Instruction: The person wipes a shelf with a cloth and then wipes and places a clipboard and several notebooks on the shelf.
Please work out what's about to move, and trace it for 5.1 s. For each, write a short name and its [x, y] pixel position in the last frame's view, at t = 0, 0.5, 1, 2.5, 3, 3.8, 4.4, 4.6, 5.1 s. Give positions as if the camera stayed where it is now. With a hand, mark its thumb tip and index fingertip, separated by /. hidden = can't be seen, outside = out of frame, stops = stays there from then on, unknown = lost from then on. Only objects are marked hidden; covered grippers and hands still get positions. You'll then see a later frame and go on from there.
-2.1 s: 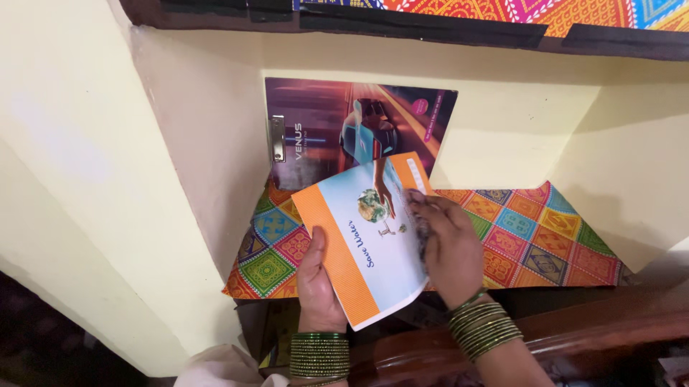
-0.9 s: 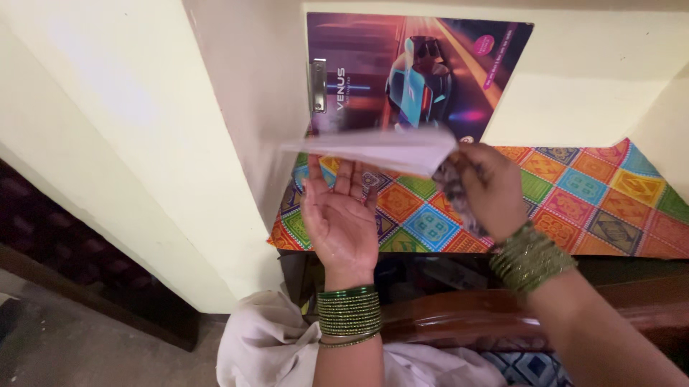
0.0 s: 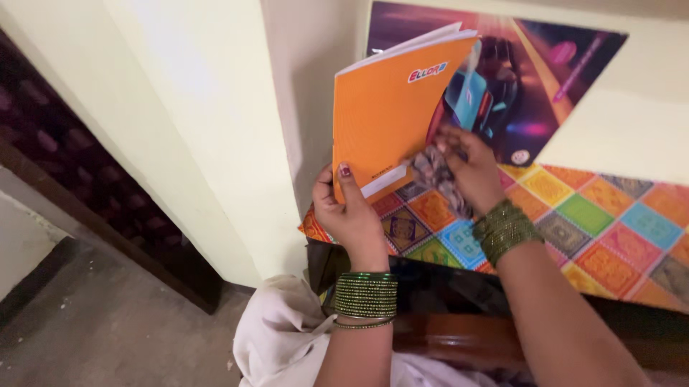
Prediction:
orange notebook: [390, 116] [365, 105] [336, 110] [337, 104] [335, 106] [334, 118] stops
crumpled patterned cloth: [439, 177] [446, 193] [422, 204] [355, 178] [360, 189] [395, 163] [393, 172] [396, 176] [384, 173]
left hand: [344, 168]/[342, 166] [343, 163]/[337, 160] [330, 165]/[324, 162] [328, 184]/[322, 175] [337, 185]/[325, 176] [401, 178]/[385, 158] [388, 175]/[383, 165] [386, 177]/[382, 170] [376, 176]/[375, 174]
right hand: [442, 148]/[440, 130] [441, 163]/[434, 154] [414, 178]/[410, 166] [349, 184]/[344, 156] [356, 183]/[351, 157] [401, 142]/[392, 133] [392, 150]/[385, 161] [391, 152]/[387, 161] [379, 178]/[372, 151]

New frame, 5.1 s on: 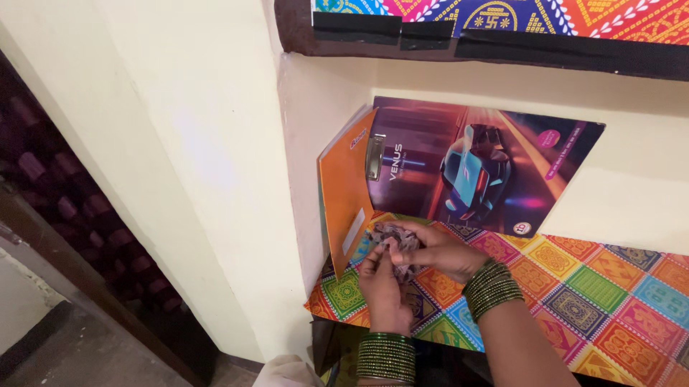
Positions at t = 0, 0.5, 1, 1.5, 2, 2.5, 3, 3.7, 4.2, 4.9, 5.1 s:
crumpled patterned cloth: [396, 247] [401, 249] [432, 229] [544, 300] outside outside outside outside outside [666, 370] [688, 325]
left hand: [387, 248]/[385, 246] [374, 247]/[391, 238] [408, 249]/[410, 240] [520, 304]/[514, 291] outside outside outside outside outside/[679, 356] [615, 365]/[646, 354] [629, 373]/[641, 350]
right hand: [394, 256]/[383, 225] [394, 253]/[385, 230] [429, 224]/[426, 209] [536, 295]/[532, 269] outside outside outside outside outside outside/[657, 373] [676, 386]/outside

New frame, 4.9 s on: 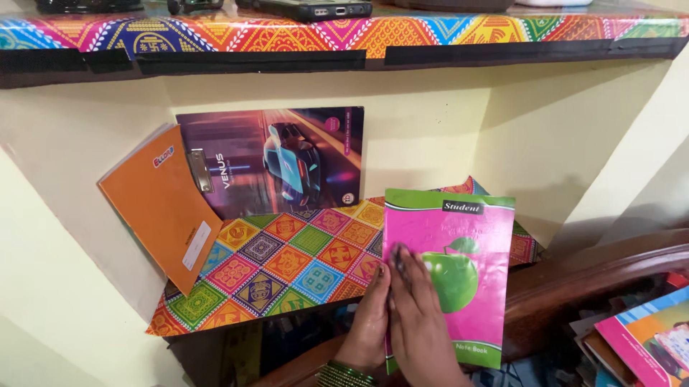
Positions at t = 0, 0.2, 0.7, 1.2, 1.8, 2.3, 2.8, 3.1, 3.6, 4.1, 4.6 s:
pink notebook with green apple: [447, 279] [445, 281] [445, 281] [437, 280] [430, 265] [429, 271] [460, 260] [471, 207] [464, 291] [463, 291] [461, 285]
crumpled patterned cloth: [399, 258] [398, 224] [490, 222] [440, 226] [400, 274] [484, 253] [549, 263] [512, 291] [454, 336] [455, 245] [399, 258]
left hand: [380, 268]/[405, 255] [386, 270]/[403, 254] [393, 267]/[402, 255] [386, 268]/[396, 252] [365, 263]/[399, 260] [367, 267]/[391, 255] [369, 265]/[392, 242] [359, 261]/[392, 243] [396, 271]/[406, 254] [395, 271]/[404, 251] [389, 269]/[397, 247]
right hand: [397, 304]/[393, 262] [401, 266]/[398, 224] [492, 240]/[488, 211] [436, 246]/[436, 218] [401, 318]/[394, 281] [489, 281]/[490, 248] [517, 257]/[513, 245] [564, 263]/[555, 235] [472, 362]/[457, 342] [453, 272]/[450, 243] [406, 305]/[396, 267]

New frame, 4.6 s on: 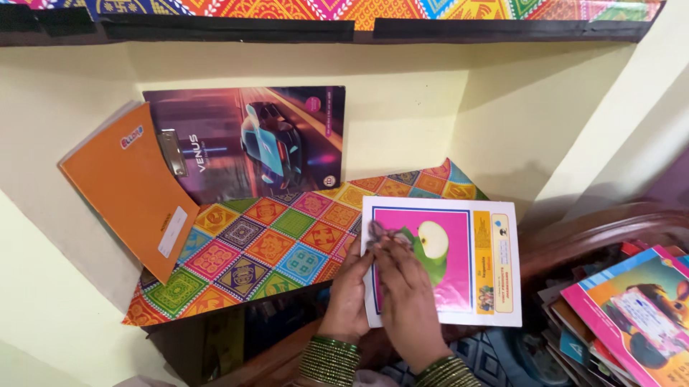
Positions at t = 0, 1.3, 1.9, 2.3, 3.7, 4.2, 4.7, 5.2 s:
pink notebook with green apple: [441, 261] [448, 267] [442, 263] [442, 263] [295, 222] [221, 194] [209, 178] [168, 174]
crumpled patterned cloth: [381, 236] [415, 204] [475, 236] [385, 258] [360, 225] [315, 203] [274, 200] [233, 195]
left hand: [372, 248]/[379, 226] [378, 251]/[382, 227] [373, 248]/[378, 226] [370, 246]/[378, 232] [252, 239]/[249, 219] [199, 225]/[158, 218] [176, 233]/[169, 222] [162, 230]/[144, 222]
right hand: [389, 282]/[379, 245] [415, 239]/[408, 205] [477, 275]/[467, 243] [390, 303]/[376, 269] [360, 243]/[354, 225] [304, 196]/[309, 193] [261, 173]/[263, 176] [223, 170]/[221, 169]

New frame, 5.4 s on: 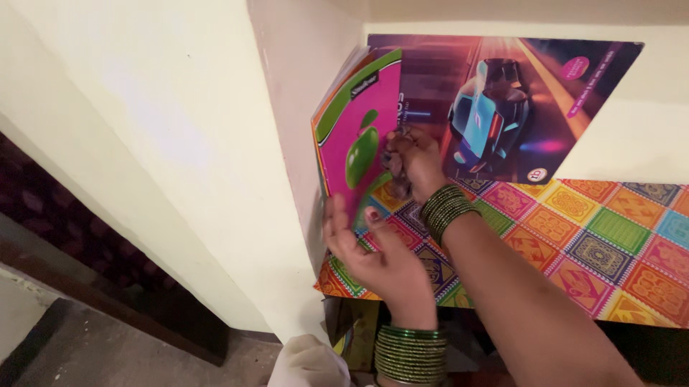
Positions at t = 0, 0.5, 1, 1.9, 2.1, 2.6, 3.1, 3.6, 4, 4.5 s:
pink notebook with green apple: [358, 142] [347, 147] [342, 155] [324, 161] stops
crumpled patterned cloth: [396, 163] [380, 162] [372, 178] [440, 182] [464, 206] [532, 239] [583, 290] outside outside outside
left hand: [370, 212]/[338, 193] [370, 223]/[332, 205] [360, 228]/[327, 213] [444, 232]/[437, 207] [467, 239]/[464, 219] [538, 267]/[531, 231] [566, 294]/[565, 277] outside outside outside
right hand: [395, 138]/[392, 142] [373, 145]/[375, 129] [361, 173]/[361, 162] [438, 161]/[433, 154] [467, 184]/[460, 174] [553, 226]/[533, 202] [641, 302]/[637, 252] outside outside outside

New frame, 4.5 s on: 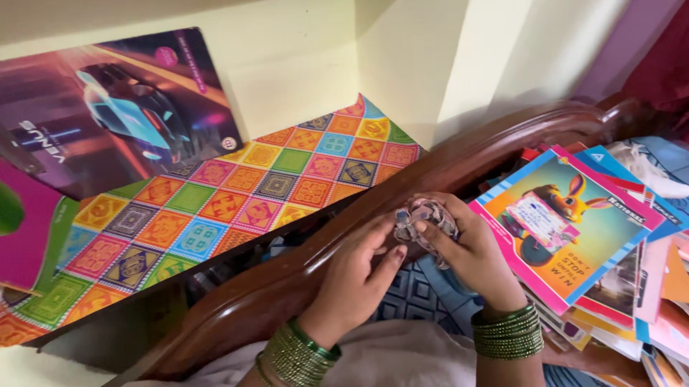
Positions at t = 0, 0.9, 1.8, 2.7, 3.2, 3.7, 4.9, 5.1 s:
notebook with rabbit cover: [563, 228] [562, 228] [552, 233] [541, 219] [452, 174] [356, 175] [350, 169] [350, 175]
crumpled patterned cloth: [424, 224] [545, 220] [542, 235] [545, 229] [500, 206] [403, 216] [321, 226] [312, 236]
left hand: [400, 249]/[401, 214] [486, 195]/[488, 193] [496, 208]/[489, 190] [491, 212]/[493, 192] [392, 203]/[388, 176] [300, 217]/[293, 192] [291, 218]/[284, 193] [287, 218]/[285, 193]
right hand: [418, 225]/[418, 198] [535, 229]/[552, 207] [534, 240]/[549, 219] [538, 235]/[550, 215] [485, 211]/[503, 184] [393, 219]/[405, 188] [319, 256]/[321, 222] [307, 266]/[306, 235]

